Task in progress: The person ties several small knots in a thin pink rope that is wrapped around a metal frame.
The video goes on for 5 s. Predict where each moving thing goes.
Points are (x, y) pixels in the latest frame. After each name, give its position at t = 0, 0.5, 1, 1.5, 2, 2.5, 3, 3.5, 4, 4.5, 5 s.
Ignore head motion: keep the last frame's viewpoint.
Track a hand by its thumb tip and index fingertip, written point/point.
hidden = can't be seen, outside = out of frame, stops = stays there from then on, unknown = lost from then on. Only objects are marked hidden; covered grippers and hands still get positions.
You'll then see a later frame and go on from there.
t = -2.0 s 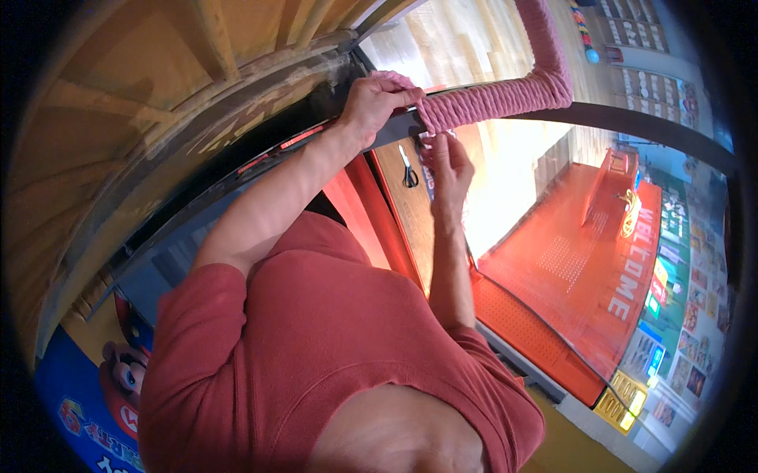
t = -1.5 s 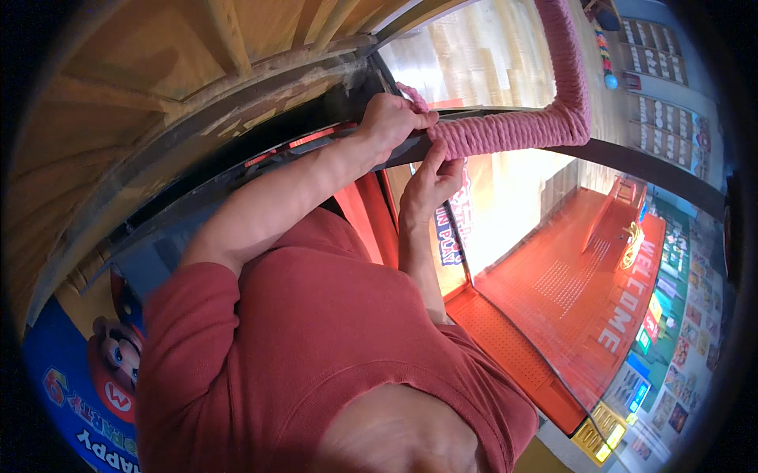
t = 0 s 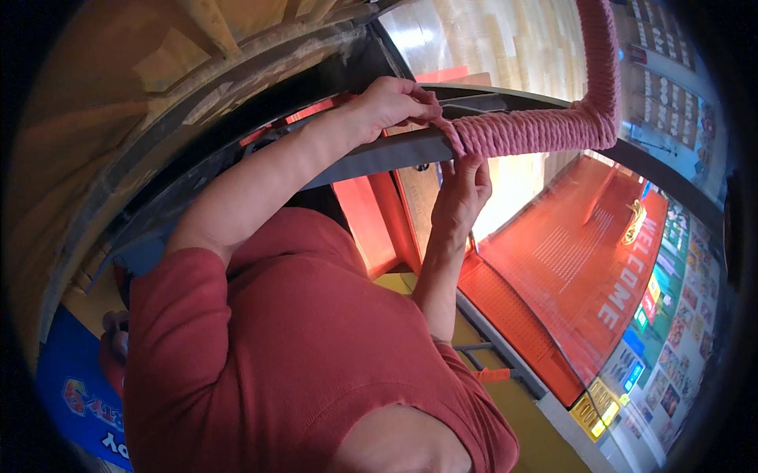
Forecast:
left hand: (437, 109)/(436, 104) (429, 103)/(429, 103) (429, 120)/(431, 120) (436, 124)/(448, 115) (434, 139)/(448, 128) (437, 131)/(439, 121) (428, 129)/(441, 128) (458, 110)/(466, 101) (445, 115)/(451, 111) (459, 123)/(458, 116) (454, 111)/(446, 106)
right hand: (482, 152)/(466, 135) (476, 154)/(475, 140) (478, 152)/(485, 139) (475, 157)/(478, 140) (479, 159)/(477, 143) (479, 161)/(481, 145) (477, 163)/(481, 147) (476, 167)/(477, 151) (476, 165)/(477, 149) (473, 165)/(475, 152) (467, 165)/(474, 151)

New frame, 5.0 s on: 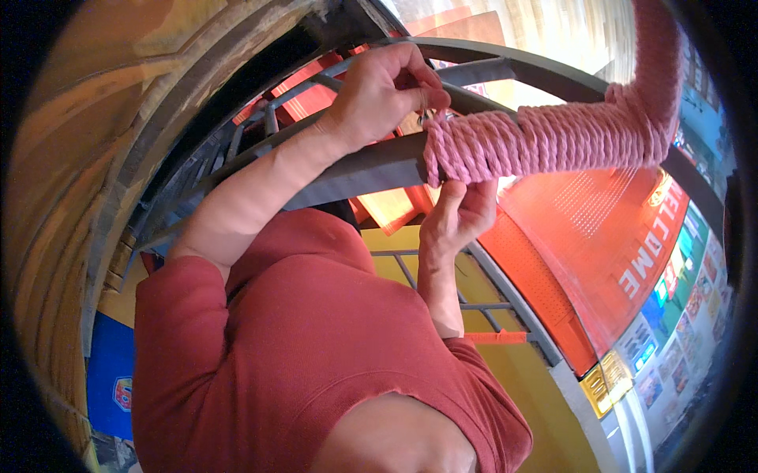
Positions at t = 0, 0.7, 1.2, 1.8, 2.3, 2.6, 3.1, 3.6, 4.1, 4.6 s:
pink rope: (444, 148) (452, 138) (445, 126) (462, 129) (457, 127) (457, 137) (461, 139) (460, 143) (449, 144) (424, 136)
left hand: (442, 94)/(430, 88) (442, 85)/(431, 80) (438, 83)/(423, 79) (444, 93)/(438, 89) (443, 109)/(448, 101) (450, 113)/(447, 102) (442, 119)/(443, 108) (444, 117)/(449, 110) (431, 122)/(439, 109) (424, 157)/(411, 114)
right hand: (460, 172)/(471, 146) (429, 135)/(429, 114) (469, 158)/(464, 111) (469, 163)/(469, 95) (445, 111)/(457, 91) (429, 119)/(449, 103) (419, 125)/(437, 101) (435, 134)/(454, 113) (444, 169)/(455, 134) (435, 153)/(433, 127)

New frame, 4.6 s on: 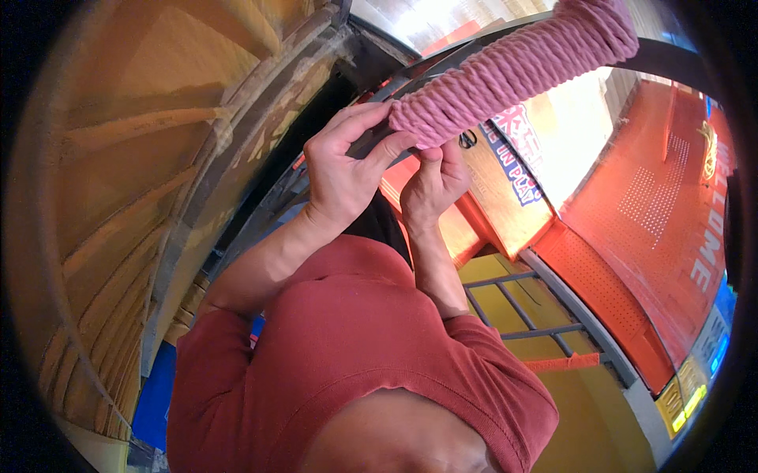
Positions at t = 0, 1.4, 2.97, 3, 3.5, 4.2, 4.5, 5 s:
pink rope: (411, 122) (366, 92) (380, 56) (381, 54) (363, 72) (372, 70) (396, 83) (407, 88)
left hand: (411, 138)/(390, 104) (391, 116)/(368, 73) (412, 81)/(398, 34) (414, 79)/(397, 33) (412, 110)/(382, 44) (406, 95)/(387, 54) (413, 107)/(375, 60) (414, 116)/(399, 73)
right hand: (428, 136)/(424, 116) (382, 89)/(374, 78) (393, 107)/(392, 84) (392, 102)/(392, 78) (361, 96)/(351, 82) (373, 106)/(360, 99) (407, 116)/(393, 109) (426, 98)/(417, 81)

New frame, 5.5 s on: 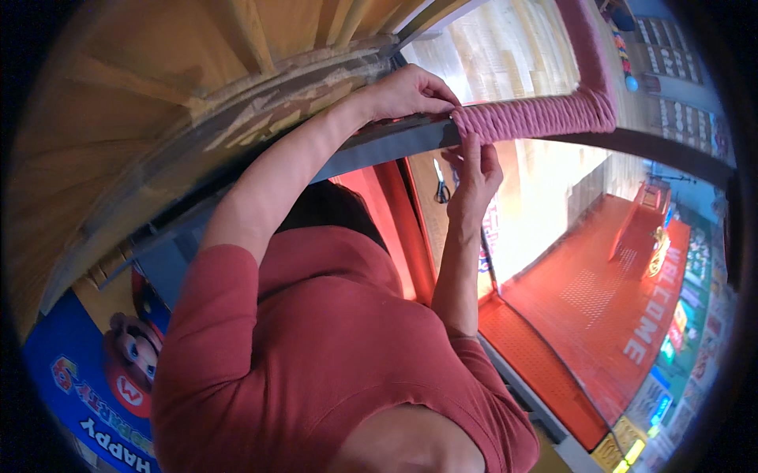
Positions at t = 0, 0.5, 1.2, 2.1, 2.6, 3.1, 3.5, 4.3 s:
pink rope: (465, 124) (482, 135) (477, 131) (480, 130) (474, 129) stops
left hand: (449, 109)/(457, 105) (466, 121)/(473, 116) (464, 125)/(474, 119) (471, 129)/(476, 131) (458, 135)/(456, 130) (468, 119)/(472, 116) (467, 126)/(476, 120) (470, 121)/(475, 122)
right hand: (476, 134)/(464, 128) (491, 142)/(479, 134) (478, 129)/(473, 110) (465, 150)/(476, 105) (469, 144)/(472, 115) (471, 127)/(471, 110) (472, 126)/(474, 110) (477, 123)/(474, 112)

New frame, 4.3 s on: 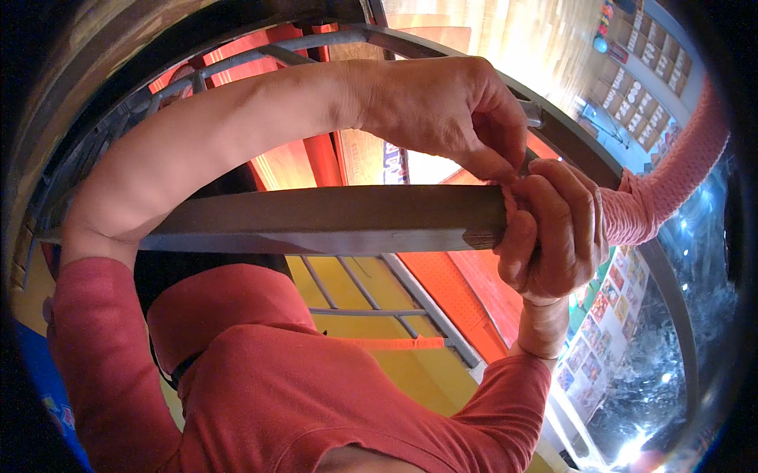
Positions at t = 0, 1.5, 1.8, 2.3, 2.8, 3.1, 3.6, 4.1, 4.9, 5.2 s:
pink rope: (512, 200) (516, 229) (518, 230) (531, 226) (524, 249) (523, 248) (525, 236) (515, 215) (524, 250) (525, 260)
left hand: (512, 183)/(512, 175) (485, 217)/(515, 180) (470, 201)/(492, 148) (478, 150)/(483, 112) (478, 149)/(512, 110) (474, 151)/(513, 105) (477, 152)/(516, 109) (461, 143)/(522, 95) (465, 147)/(521, 100) (461, 142)/(490, 98)
right hand: (520, 193)/(529, 180) (604, 224)/(603, 210) (516, 260)/(511, 242) (442, 82)/(437, 60) (461, 93)/(459, 75) (476, 104)/(476, 66) (485, 63)/(460, 54) (473, 28)/(485, 17) (483, 86)/(476, 94) (472, 108)/(460, 83)

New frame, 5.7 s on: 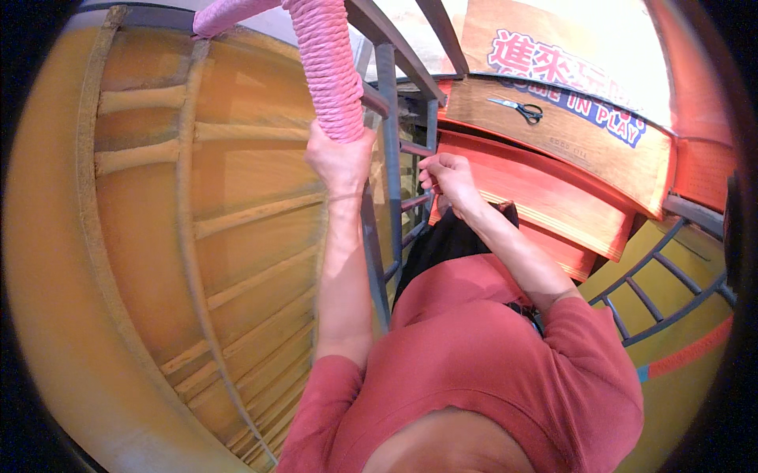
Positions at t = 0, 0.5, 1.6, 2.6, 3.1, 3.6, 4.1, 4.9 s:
left hand: (366, 122)/(341, 114) (370, 127)/(351, 106) (353, 98)/(320, 96) (384, 97)/(375, 94) (389, 152)/(361, 141) (390, 154)/(362, 141) (393, 155)/(368, 142) (393, 154)/(360, 138)
right hand: (430, 161)/(421, 166) (420, 211)/(413, 217) (556, 243)/(550, 247) (481, 220)/(488, 218) (514, 232)/(519, 231) (537, 263)/(544, 259) (542, 283)/(550, 281) (536, 284)/(559, 271)

